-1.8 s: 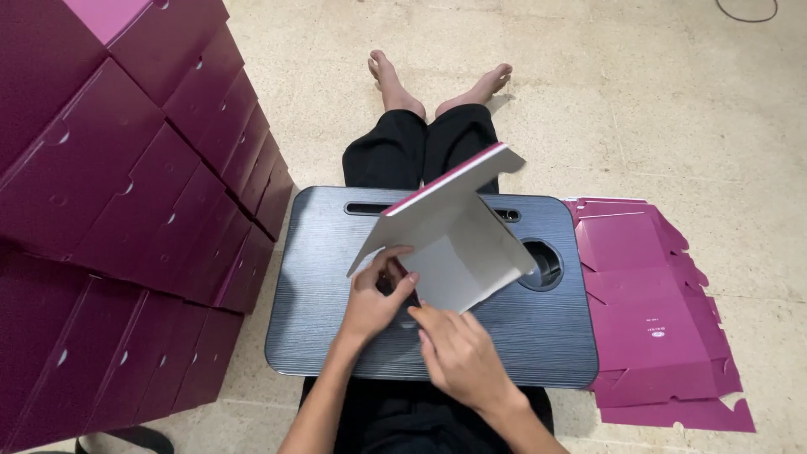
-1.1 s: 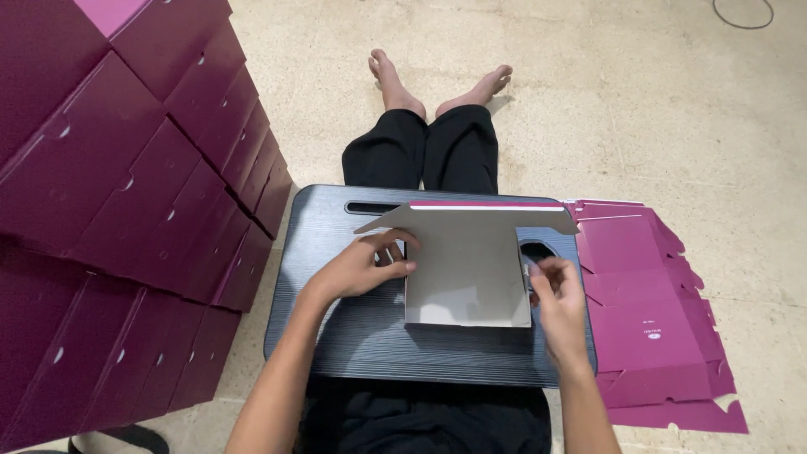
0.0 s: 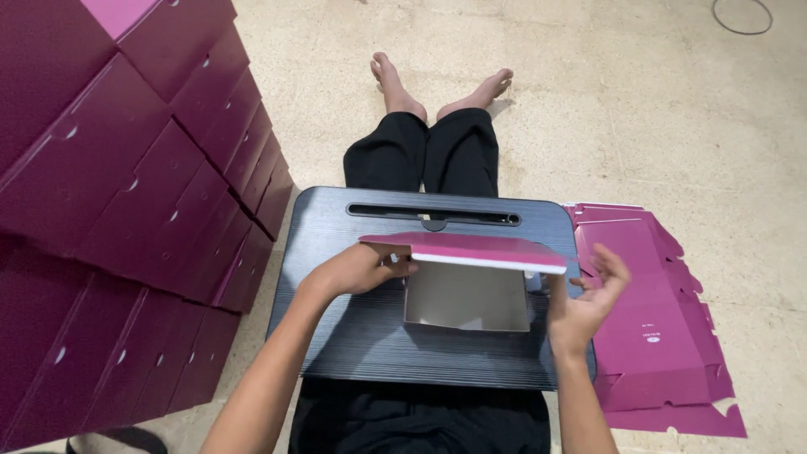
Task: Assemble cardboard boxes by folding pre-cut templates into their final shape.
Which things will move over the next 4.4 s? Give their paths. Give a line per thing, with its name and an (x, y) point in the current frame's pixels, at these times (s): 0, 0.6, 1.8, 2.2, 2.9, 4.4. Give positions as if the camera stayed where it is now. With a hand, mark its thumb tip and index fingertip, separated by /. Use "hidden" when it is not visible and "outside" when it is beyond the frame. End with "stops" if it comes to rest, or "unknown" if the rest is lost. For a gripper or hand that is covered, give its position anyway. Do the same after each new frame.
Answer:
magenta cardboard box with lid: (467, 277) (471, 277) (452, 260) (455, 272) stops
left hand: (416, 268)/(420, 258) (405, 271)/(410, 262) (377, 239)/(377, 225) (394, 267)/(396, 250) (391, 271)/(397, 267) (399, 301)/(398, 268)
right hand: (550, 260)/(601, 249) (561, 255)/(575, 250) (531, 266)/(549, 237) (528, 274)/(561, 228) (519, 290)/(522, 255) (504, 310)/(508, 278)

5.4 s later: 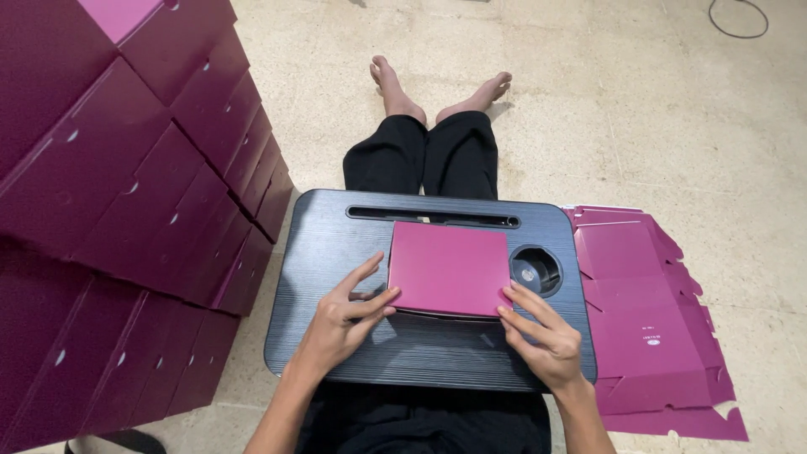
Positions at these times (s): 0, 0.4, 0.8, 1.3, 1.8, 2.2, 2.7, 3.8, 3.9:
left hand: (387, 310)/(399, 288) (396, 327)/(403, 296) (401, 322)/(403, 294) (409, 276)/(391, 233) (445, 331)/(419, 249) (445, 324)/(394, 233) (447, 324)/(388, 230) (418, 348)/(385, 230) (415, 349)/(384, 229)
right hand: (503, 322)/(500, 310) (505, 313)/(498, 303) (497, 318)/(499, 300) (512, 260)/(507, 230) stops

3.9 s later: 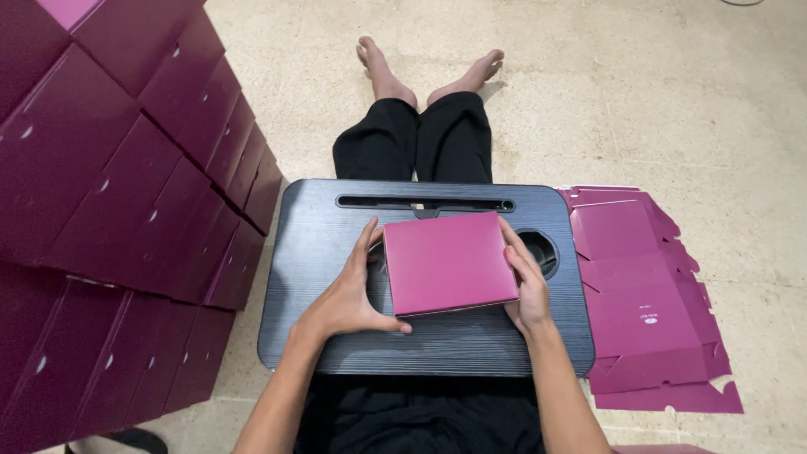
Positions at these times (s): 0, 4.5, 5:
magenta cardboard box with lid: (449, 264) hidden outside
right hand: (509, 249)/(500, 219) (493, 249)/(478, 240) (494, 248)/(479, 239)

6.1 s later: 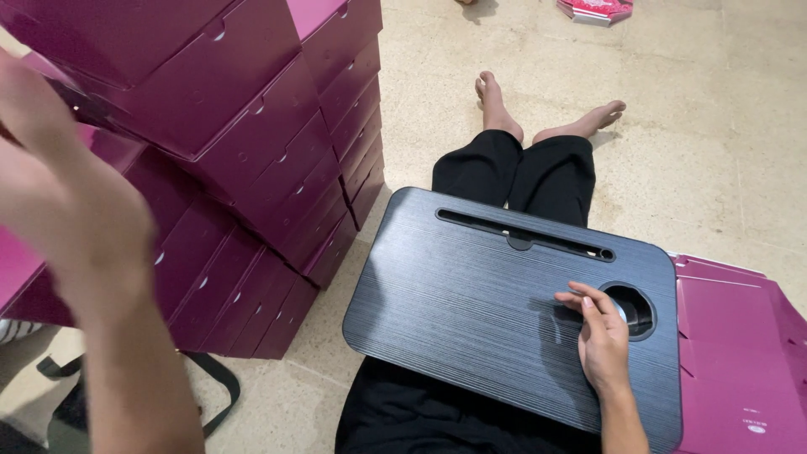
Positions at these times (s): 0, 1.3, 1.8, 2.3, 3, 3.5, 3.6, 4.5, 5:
flat magenta and white box template: (741, 372) (756, 388) (804, 369) outside (529, 360) (526, 353) (527, 352) (522, 348) (524, 345)
left hand: outside/(87, 119) (520, 384)/(519, 345) (520, 385)/(518, 347) (483, 331)/(505, 322) (502, 374)/(509, 348) (520, 351)/(520, 324) (528, 327)/(528, 293) (541, 296)/(549, 255) (529, 282)/(534, 246)
right hand: (586, 298)/(571, 285) (665, 426)/(704, 403) outside outside outside (529, 384)/(546, 335) (523, 387)/(541, 336) (547, 286)/(560, 248) (540, 283)/(546, 260)

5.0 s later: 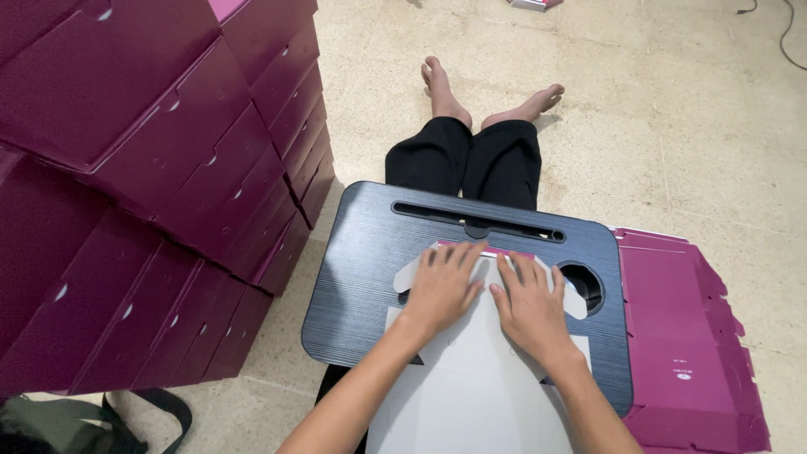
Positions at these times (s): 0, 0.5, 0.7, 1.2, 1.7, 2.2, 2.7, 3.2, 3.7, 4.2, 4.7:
left hand: (481, 283)/(484, 245) (462, 240)/(426, 199) (461, 245)/(425, 197) (459, 243)/(424, 195) (456, 238)/(424, 193) (454, 239)/(422, 193) (454, 240)/(420, 193) (455, 239)/(421, 192) (480, 247)/(470, 207) (487, 239)/(495, 228) (523, 315)/(530, 294)
right hand: (492, 283)/(497, 258) (494, 281)/(497, 260) (492, 280)/(500, 260) (458, 242)/(480, 189) (457, 242)/(486, 181) (480, 249)/(519, 184) (509, 254)/(551, 198) (524, 261)/(557, 208) (538, 230)/(555, 206) (569, 223)/(556, 210) (578, 224)/(549, 213)

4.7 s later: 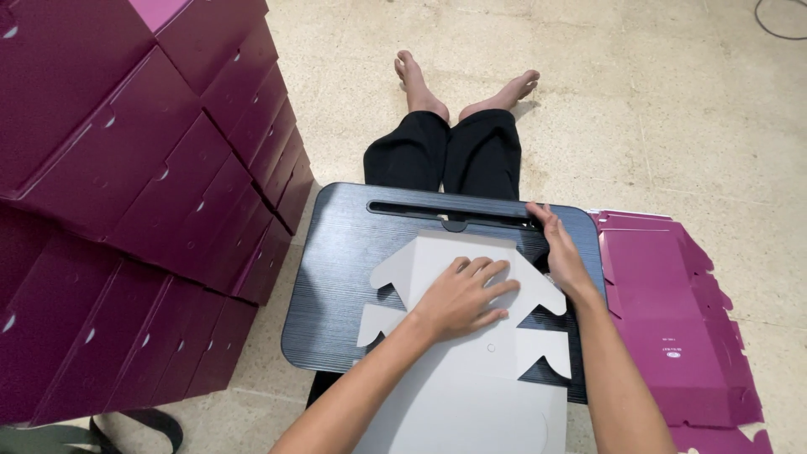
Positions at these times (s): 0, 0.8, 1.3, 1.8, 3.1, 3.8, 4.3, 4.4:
left hand: (507, 310)/(513, 287) (494, 288)/(504, 264) (484, 285)/(498, 272) (480, 280)/(497, 261) (489, 278)/(494, 267) stops
right hand: (555, 214)/(528, 204) (534, 289)/(527, 281) (513, 288)/(504, 282) (506, 242)/(539, 209) (504, 298)/(532, 235) (505, 315)/(510, 244) (498, 279)/(504, 249) (498, 273)/(503, 250)

